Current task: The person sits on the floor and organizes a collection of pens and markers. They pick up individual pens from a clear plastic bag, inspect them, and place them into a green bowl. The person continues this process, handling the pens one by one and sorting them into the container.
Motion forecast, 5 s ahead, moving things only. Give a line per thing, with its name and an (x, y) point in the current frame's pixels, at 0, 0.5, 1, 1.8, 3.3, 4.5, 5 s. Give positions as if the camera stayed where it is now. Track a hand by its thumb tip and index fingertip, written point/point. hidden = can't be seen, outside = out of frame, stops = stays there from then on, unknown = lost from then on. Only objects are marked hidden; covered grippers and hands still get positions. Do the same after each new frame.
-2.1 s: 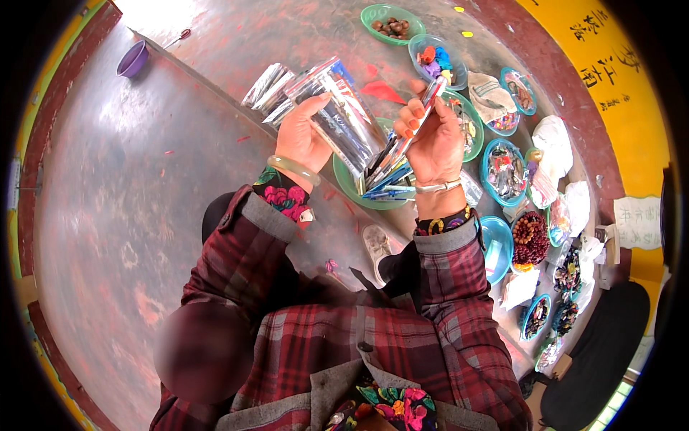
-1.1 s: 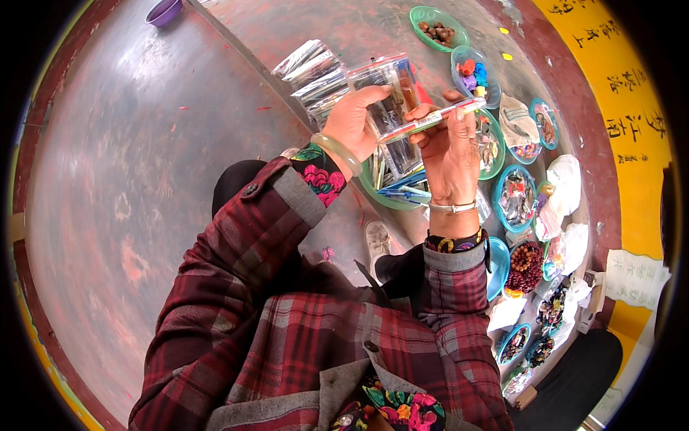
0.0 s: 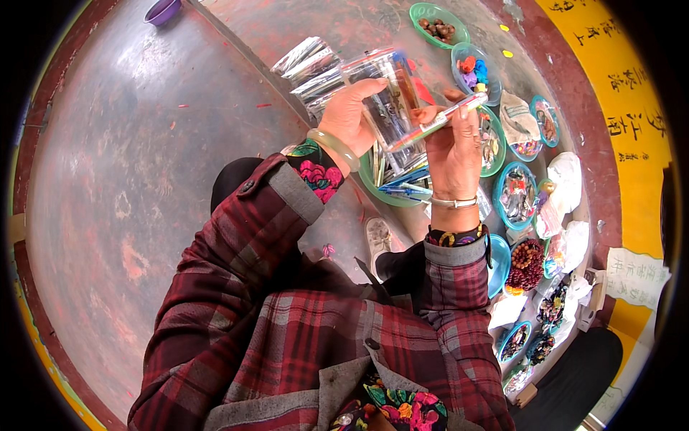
multicolor pen: (437, 123) (455, 124) (449, 132) (450, 130) (472, 130) (451, 122) (459, 123)
right hand: (465, 107)/(448, 91) (474, 108)/(453, 95) (486, 108)/(451, 117) (477, 106)/(455, 110) (489, 124)/(461, 103) (477, 108)/(450, 90) (484, 108)/(447, 107)

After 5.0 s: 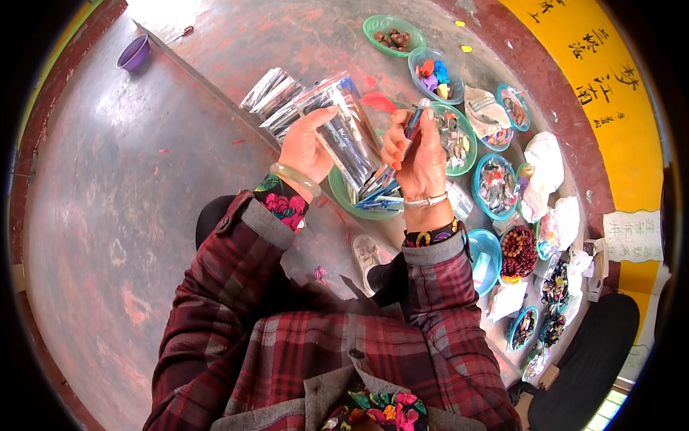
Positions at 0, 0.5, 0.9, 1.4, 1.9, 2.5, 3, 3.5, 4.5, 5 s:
clear zip bag of pens: (341, 131) (341, 132) (342, 131) (341, 132) (344, 133) (354, 139) stops
multicolor pen: (410, 129) (399, 144) (401, 146) (399, 145) (400, 149) (409, 138) (427, 127) (425, 127) (397, 134) (392, 140)
left hand: (332, 107)/(339, 99) (331, 107)/(339, 98) (334, 109)/(338, 100) (331, 108)/(341, 99) (334, 107)/(346, 99) (347, 112)/(358, 105) stops
right hand: (432, 109)/(396, 117) (426, 114)/(402, 114) (442, 110)/(405, 108) (453, 108)/(397, 103) (435, 112)/(406, 113) (446, 120)/(420, 107) (469, 106)/(446, 89) (462, 103)/(439, 95) (441, 109)/(417, 101) (434, 103)/(405, 95)

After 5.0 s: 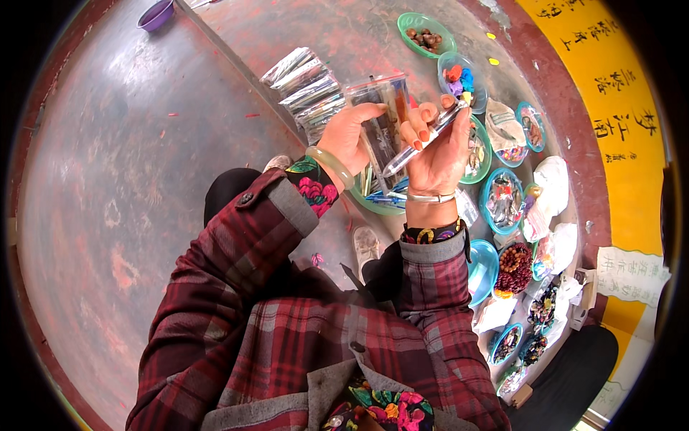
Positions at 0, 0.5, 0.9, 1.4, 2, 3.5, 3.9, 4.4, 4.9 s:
multicolor pen: (425, 139) (423, 133) (426, 130) (420, 123) (426, 124) (435, 130) stops
right hand: (472, 111)/(446, 97) (463, 105)/(433, 91) (468, 106)/(429, 83) (434, 110)/(426, 78) (443, 112)/(422, 81) (474, 112)/(447, 104) (471, 112)/(444, 109) (472, 122)/(447, 113) (475, 114)/(443, 110)

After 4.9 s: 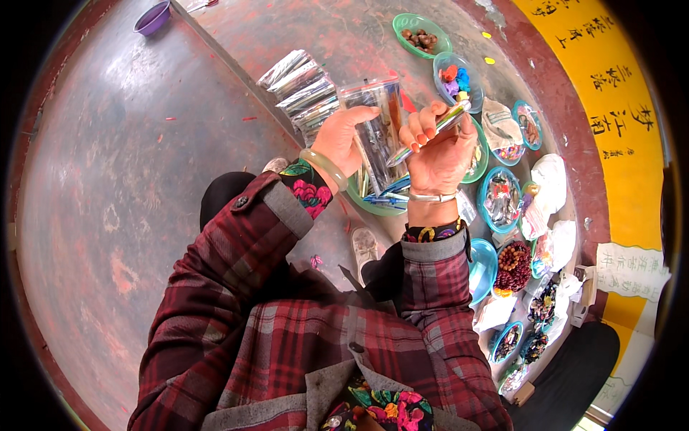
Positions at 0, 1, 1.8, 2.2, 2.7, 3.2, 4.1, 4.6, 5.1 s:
clear zip bag of pens: (377, 133) (375, 133) (378, 135) (378, 134) (363, 105) (362, 104) (377, 133) (381, 139) (379, 139)
multicolor pen: (430, 133) (421, 133) (437, 133) (435, 136) (415, 124) (407, 126) (447, 138) (468, 138) (456, 135)
left hand: (375, 108)/(387, 101) (375, 108)/(385, 102) (377, 108)/(385, 100) (377, 110)/(386, 102) (357, 82)/(369, 72) (356, 80)/(368, 71) (380, 108)/(392, 92) (385, 117)/(392, 104) (383, 116)/(393, 104)
right hand: (470, 113)/(438, 110) (452, 103)/(428, 105) (480, 115)/(454, 105) (474, 109)/(450, 98) (454, 113)/(444, 99) (442, 114)/(432, 97) (472, 125)/(467, 100) (489, 128)/(474, 115) (485, 121)/(451, 111)

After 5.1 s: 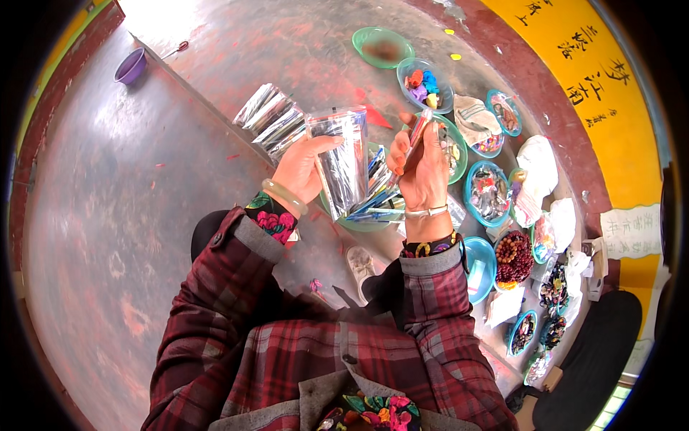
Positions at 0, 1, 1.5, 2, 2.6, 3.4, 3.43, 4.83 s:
clear zip bag of pens: (340, 162) (341, 165) (376, 157) (373, 201) (366, 213) (367, 207) (367, 206) (361, 199)
multicolor pen: (413, 142) (412, 150) (471, 144) (454, 146) (418, 151) (428, 153) (426, 153) (412, 156)
left hand: (339, 140)/(348, 126) (341, 142)/(351, 127) (370, 181)/(376, 139) (376, 202)/(392, 172) (377, 202)/(393, 177) (374, 185)/(390, 171) (374, 184)/(389, 170) (366, 164)/(381, 163)
right hand: (438, 122)/(405, 121) (444, 118)/(419, 109) (513, 135)/(502, 112) (492, 133)/(493, 108) (438, 127)/(441, 104) (450, 128)/(453, 108) (448, 128)/(451, 108) (428, 136)/(432, 119)

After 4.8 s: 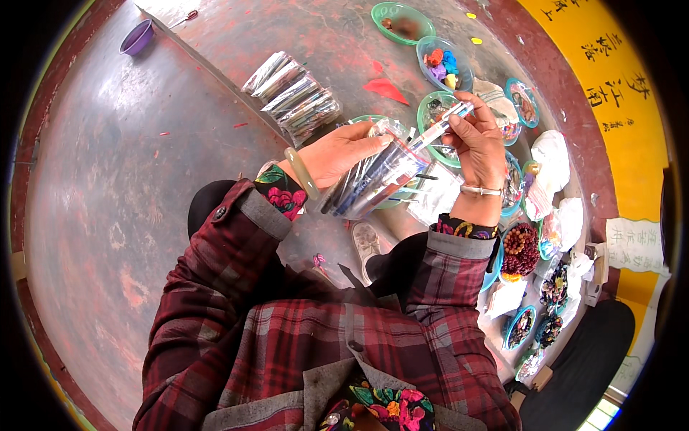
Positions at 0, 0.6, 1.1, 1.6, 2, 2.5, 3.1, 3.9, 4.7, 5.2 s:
clear zip bag of pens: (376, 175) (375, 173) (374, 168) (367, 158) (367, 159) (365, 160) (364, 157) (388, 165) (363, 245) (377, 326)
multicolor pen: (433, 134) (422, 133) (391, 135) (386, 127) (387, 129) (385, 132) hidden hidden hidden hidden
left hand: (384, 138)/(399, 138) (381, 131)/(395, 135) (375, 117)/(388, 130) (368, 109)/(381, 119) (373, 111)/(386, 120) (371, 111)/(387, 119) (375, 116)/(389, 117) (388, 148)/(395, 109) (344, 289)/(346, 242) (344, 349)/(354, 301)
right hand: (452, 114)/(457, 97) (439, 113)/(446, 98) (421, 108)/(407, 104) (406, 128)/(417, 111) (402, 129)/(408, 124) (406, 122)/(410, 120) (402, 115)/(408, 117) (397, 189)/(398, 154) (365, 278)/(376, 248) (365, 367)/(389, 306)

